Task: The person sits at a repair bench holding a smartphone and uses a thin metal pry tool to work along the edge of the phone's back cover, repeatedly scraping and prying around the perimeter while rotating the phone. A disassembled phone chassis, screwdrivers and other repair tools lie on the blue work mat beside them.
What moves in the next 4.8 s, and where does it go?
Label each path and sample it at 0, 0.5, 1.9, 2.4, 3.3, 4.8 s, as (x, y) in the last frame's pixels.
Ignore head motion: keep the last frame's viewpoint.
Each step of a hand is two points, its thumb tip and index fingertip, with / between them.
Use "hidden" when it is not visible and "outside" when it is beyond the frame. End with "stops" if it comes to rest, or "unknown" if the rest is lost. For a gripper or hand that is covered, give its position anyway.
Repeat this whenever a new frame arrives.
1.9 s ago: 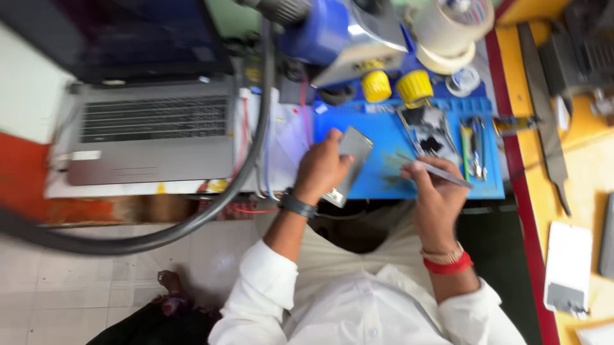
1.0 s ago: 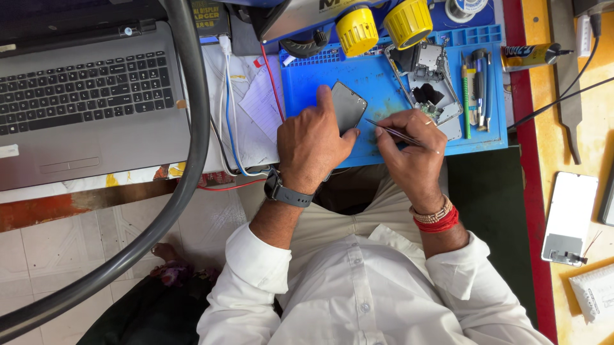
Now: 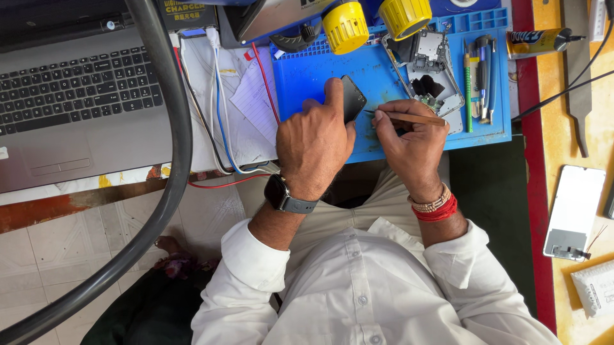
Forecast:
dark gray smartphone body: (346, 113) (347, 113) (336, 113) (346, 120) (334, 118) (343, 122)
thin metal pry tool (tweezers): (407, 118) (403, 119) (411, 103) (398, 106) (389, 150) (392, 150)
left hand: (354, 124)/(329, 88) (357, 123)/(329, 88) (355, 127)/(318, 84) (356, 131)/(328, 94) (345, 134)/(315, 90) (352, 135)/(329, 95)
right hand: (379, 113)/(384, 108) (374, 117)/(380, 113) (375, 112)/(373, 106) (368, 114)/(368, 116) (389, 163)/(383, 171) (367, 139)/(371, 136)

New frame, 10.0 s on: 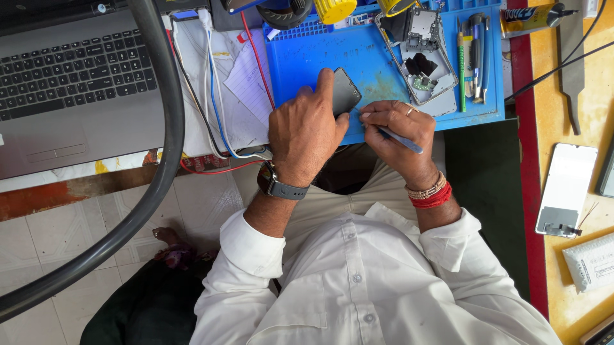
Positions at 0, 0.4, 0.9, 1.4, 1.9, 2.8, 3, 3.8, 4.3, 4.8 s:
left hand: (347, 118)/(324, 79) (347, 118)/(324, 79) (336, 104)/(331, 83) (337, 104)/(333, 86) (338, 107)/(334, 84) (339, 107)/(333, 82) (339, 108)/(333, 82) (344, 115)/(331, 79) (345, 117)/(317, 68) (344, 116)/(316, 67)

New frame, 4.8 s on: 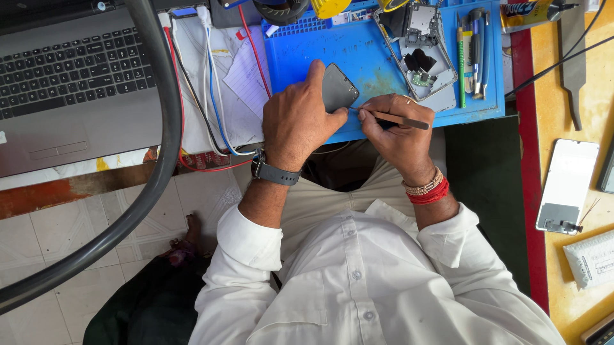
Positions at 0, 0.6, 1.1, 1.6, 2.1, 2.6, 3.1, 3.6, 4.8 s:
left hand: (343, 113)/(316, 63) (342, 111)/(317, 79) (342, 111)/(317, 80) (343, 109)/(317, 79) (347, 112)/(317, 66) (345, 113)/(323, 77) (346, 113)/(324, 79) (347, 113)/(325, 77) (346, 115)/(320, 75)

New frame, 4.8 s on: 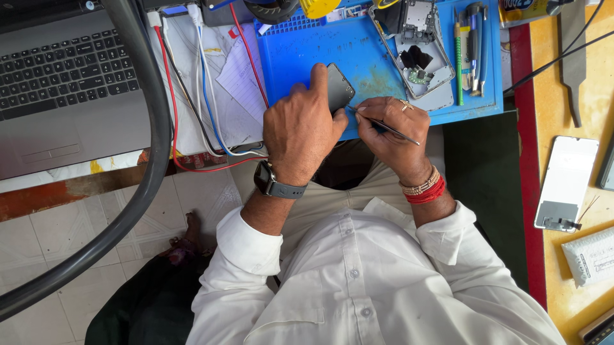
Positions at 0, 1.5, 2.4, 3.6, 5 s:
dark gray smartphone body: (333, 101) (334, 101) (327, 101) (318, 112) (330, 119)
thin metal pry tool (tweezers): (386, 127) (386, 126) (387, 119) (380, 142) (400, 133)
left hand: (343, 113)/(316, 73) (342, 113)/(316, 75) (340, 112)/(309, 70) (333, 105)/(307, 82) (331, 102)/(313, 86)
right hand: (361, 113)/(365, 111) (359, 114)/(363, 112) (361, 107)/(366, 104) (358, 123)/(364, 125) (354, 119)/(358, 105)

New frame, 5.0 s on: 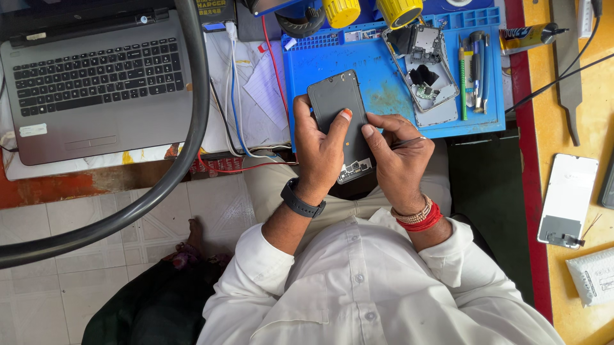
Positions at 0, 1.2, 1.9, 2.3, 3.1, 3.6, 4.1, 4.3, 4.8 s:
thin metal pry tool (tweezers): (407, 143) (408, 140) (396, 140) (386, 160) (380, 157) (378, 150) (383, 148) (388, 152) (387, 147)
left hand: (345, 111)/(329, 96) (305, 106)/(349, 96) (308, 108)/(345, 91) (309, 108)/(348, 94) (312, 110)/(348, 96) (312, 114)/(346, 98) (315, 115)/(348, 98) stops
right hand: (365, 128)/(369, 116) (366, 132)/(369, 124) (377, 130)/(386, 120) (368, 139)/(372, 135) (364, 136)/(368, 132) (364, 127)/(369, 129) (365, 126)/(372, 128) (369, 133)/(376, 132) (368, 125)/(374, 125)

